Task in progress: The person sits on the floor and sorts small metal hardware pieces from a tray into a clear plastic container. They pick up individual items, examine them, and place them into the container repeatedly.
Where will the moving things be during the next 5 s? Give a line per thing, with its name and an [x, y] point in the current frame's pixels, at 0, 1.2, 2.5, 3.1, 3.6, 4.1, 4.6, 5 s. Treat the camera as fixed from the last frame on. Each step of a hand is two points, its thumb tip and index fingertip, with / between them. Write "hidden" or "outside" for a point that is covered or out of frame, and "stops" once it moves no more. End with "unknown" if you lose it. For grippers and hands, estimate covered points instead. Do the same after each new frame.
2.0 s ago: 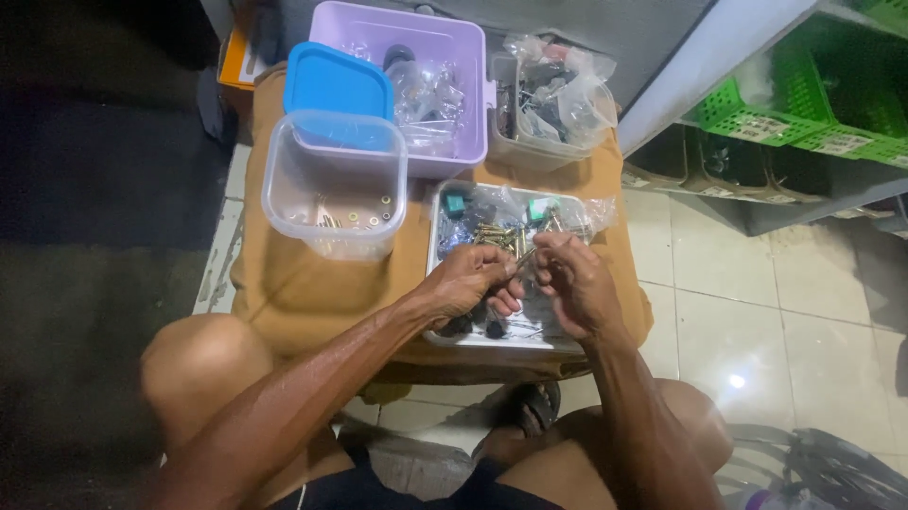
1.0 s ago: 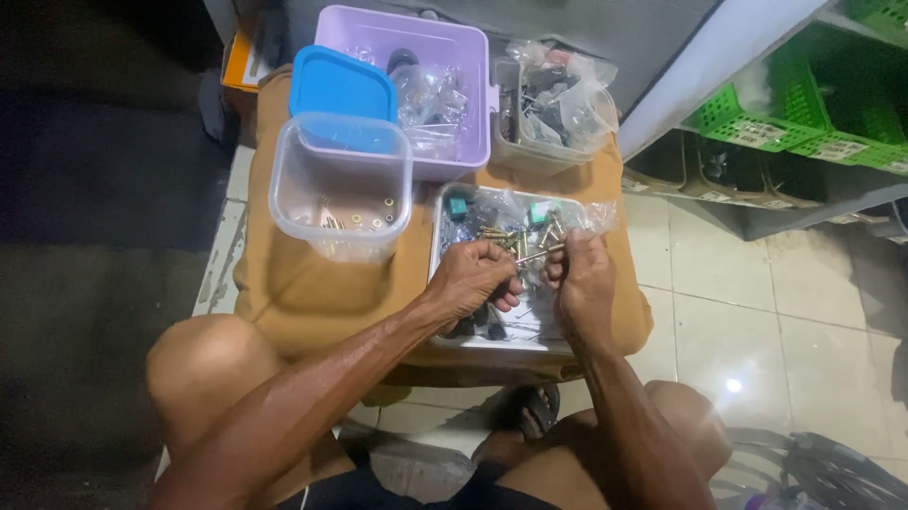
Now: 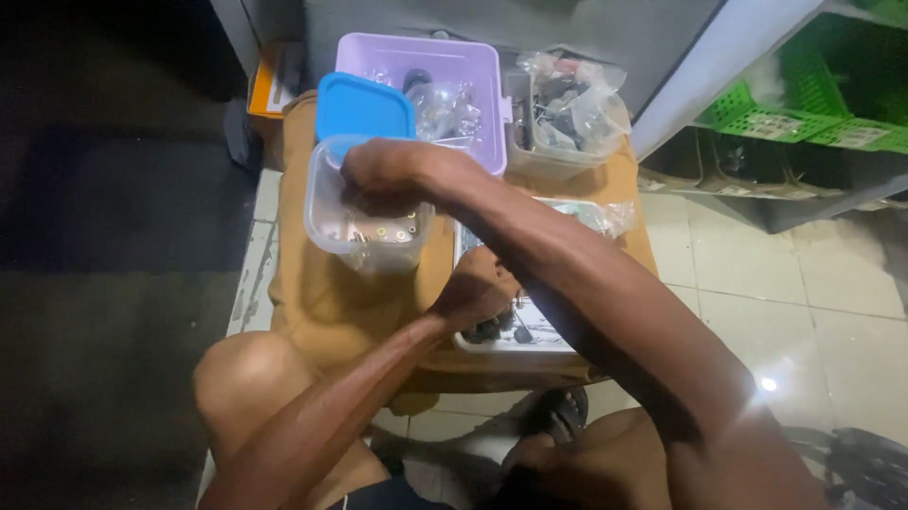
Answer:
left hand: [515, 273]/[513, 277] [532, 244]/[533, 239] [549, 259]/[553, 247] [543, 252]/[541, 245] [536, 246]/[535, 242] [530, 241]/[530, 235] stops
right hand: [364, 208]/[369, 208] [569, 253]/[568, 230] [565, 251]/[568, 246] [561, 252]/[550, 251] [577, 248]/[554, 254] [567, 253]/[559, 256] [561, 257]/[563, 251] [567, 251]/[550, 258]

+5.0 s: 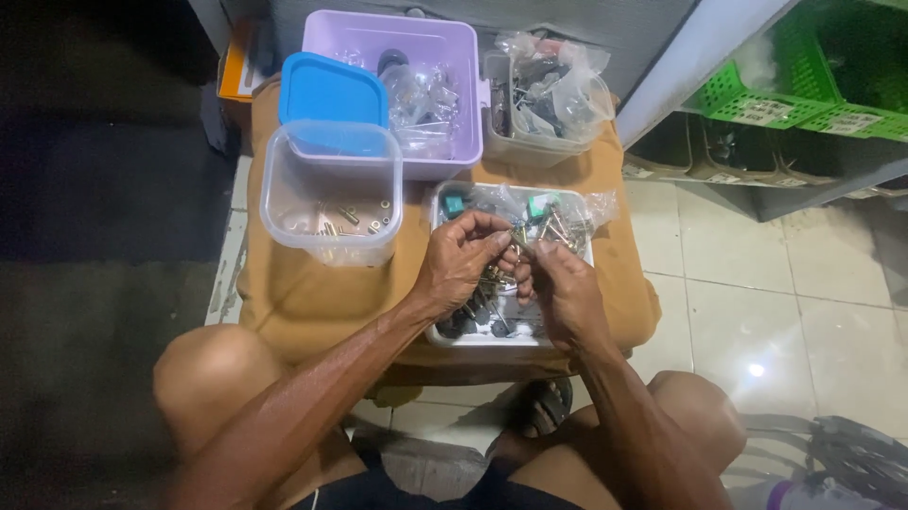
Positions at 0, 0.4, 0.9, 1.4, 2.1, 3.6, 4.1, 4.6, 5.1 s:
brass-colored bolt: [522, 245] [519, 242] [518, 245] [516, 244] [515, 243] hidden hidden [348, 213] [348, 213]
left hand: [505, 235]/[506, 226] [500, 231]/[500, 223] [506, 228]/[506, 220] [503, 227]/[504, 220] [497, 227]/[494, 222] [292, 116]/[294, 114] [306, 111]/[315, 92] [476, 286]/[480, 279] [481, 267]/[487, 257]
right hand: [542, 244]/[526, 251] [539, 243]/[530, 243] [523, 254]/[529, 242] [529, 253]/[527, 249] [533, 253]/[538, 249] [366, 201]/[370, 203] [351, 174]/[341, 176] [511, 294]/[506, 284] [517, 260]/[514, 249]

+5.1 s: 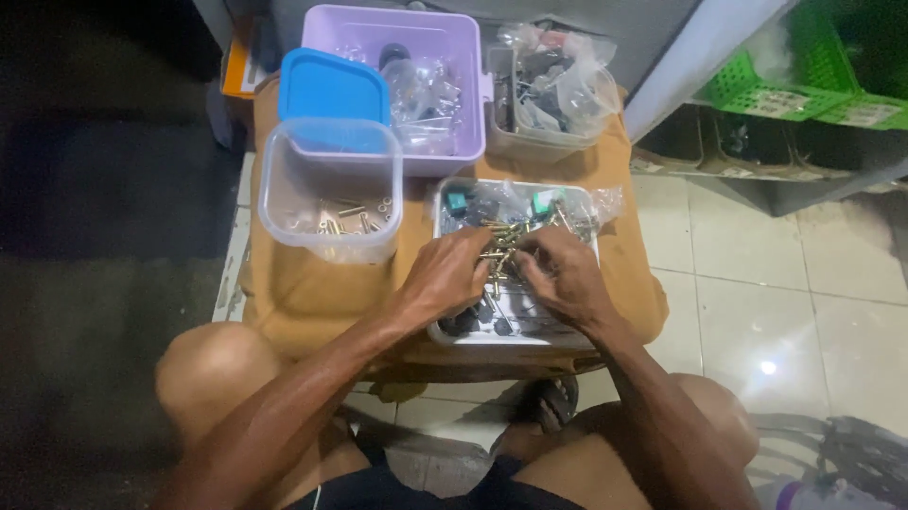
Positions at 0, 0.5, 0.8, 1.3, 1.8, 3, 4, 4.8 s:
brass-colored bolt: hidden [519, 234] [516, 248] [519, 248] [527, 246] [527, 250] stops
left hand: [484, 265]/[490, 254] [505, 241]/[511, 226] [517, 245]/[519, 229] [516, 256]/[518, 242] [510, 255]/[522, 246] [511, 253]/[520, 251] [511, 254]/[517, 254] [513, 253]/[519, 262]
right hand: [521, 257]/[517, 246] [540, 240]/[532, 239] [510, 258]/[506, 268] [528, 248]/[525, 243] [545, 238]/[537, 241] [538, 245]/[537, 232] [537, 244]/[533, 250] [542, 243]/[538, 235]

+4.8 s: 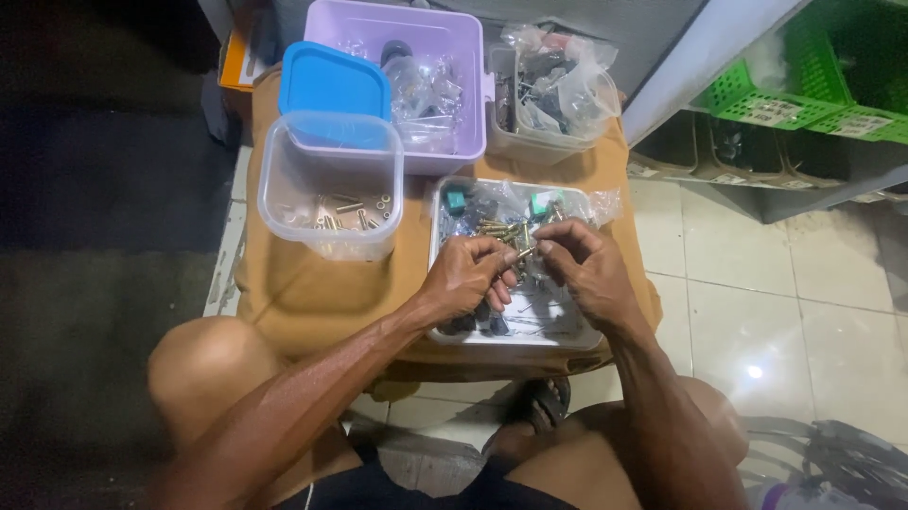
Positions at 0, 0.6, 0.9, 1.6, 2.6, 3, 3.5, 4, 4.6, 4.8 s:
brass-colored bolt: [524, 254] [518, 263] [519, 253] [528, 242] [516, 227] [529, 244] hidden hidden hidden hidden
left hand: [511, 253]/[517, 262] [515, 254]/[518, 268] [512, 248]/[514, 260] [512, 250]/[512, 247] [499, 241]/[496, 236] [494, 242]/[494, 238] [525, 279]/[527, 279] [489, 289]/[478, 295] [489, 278]/[485, 276] [484, 269]/[487, 259]
right hand: [540, 243]/[536, 235] [532, 243]/[529, 249] [552, 234]/[541, 237] [548, 232]/[544, 228] [574, 223]/[556, 228] [555, 216]/[520, 216] [381, 128]/[371, 141] [375, 209]/[372, 201] [404, 192]/[393, 195] [532, 220]/[519, 209]

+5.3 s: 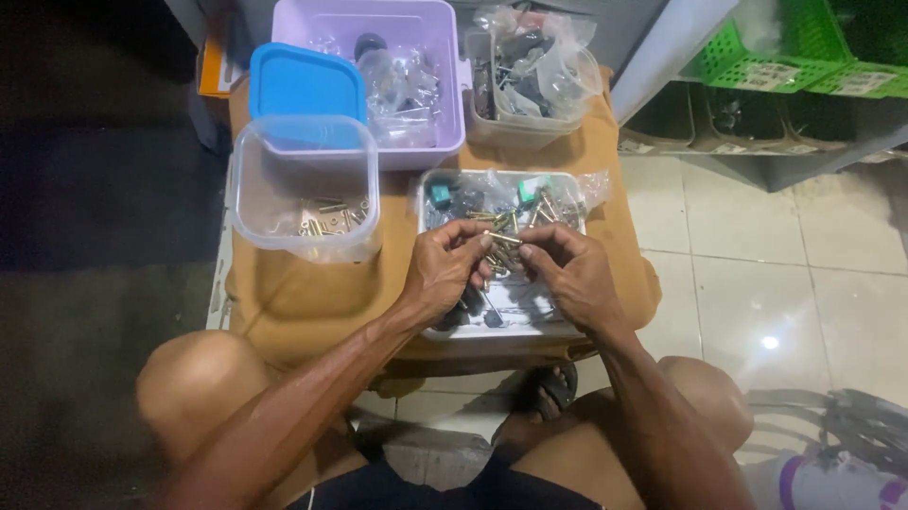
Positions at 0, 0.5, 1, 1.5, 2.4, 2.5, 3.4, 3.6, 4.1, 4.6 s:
right hand: [524, 249]/[517, 236] [510, 247]/[505, 241] [510, 238]/[502, 227] [523, 235]/[521, 224] [532, 229]/[529, 225] [530, 230]/[529, 224] stops

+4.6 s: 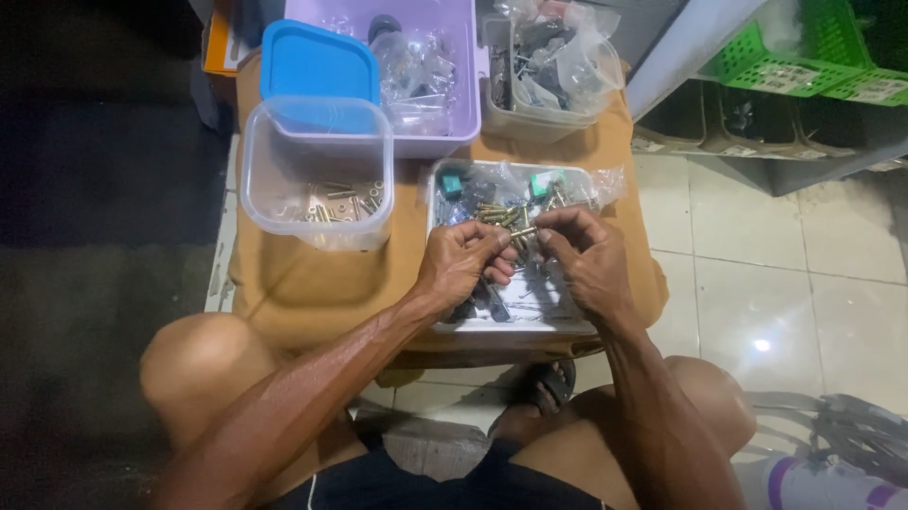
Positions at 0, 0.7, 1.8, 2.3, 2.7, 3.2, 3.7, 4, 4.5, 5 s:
brass-colored bolt: [522, 232] [523, 232] [521, 235] [524, 232] [522, 233] [508, 217] [490, 210] hidden hidden hidden
left hand: [506, 235]/[508, 237] [506, 229]/[510, 244] [500, 223]/[511, 247] [505, 227]/[513, 247] [506, 224]/[511, 248] [493, 216]/[499, 234] [494, 207]/[500, 227] [465, 203]/[473, 225] [470, 253]/[493, 218] [503, 246]/[506, 252]
right hand: [541, 230]/[540, 218] [543, 229]/[542, 217] [556, 228]/[541, 219] [568, 222]/[559, 216] [538, 233]/[535, 222] [566, 210]/[568, 218] [491, 202]/[494, 217] [338, 101]/[361, 114] [335, 189]/[357, 169] [346, 177]/[344, 183]

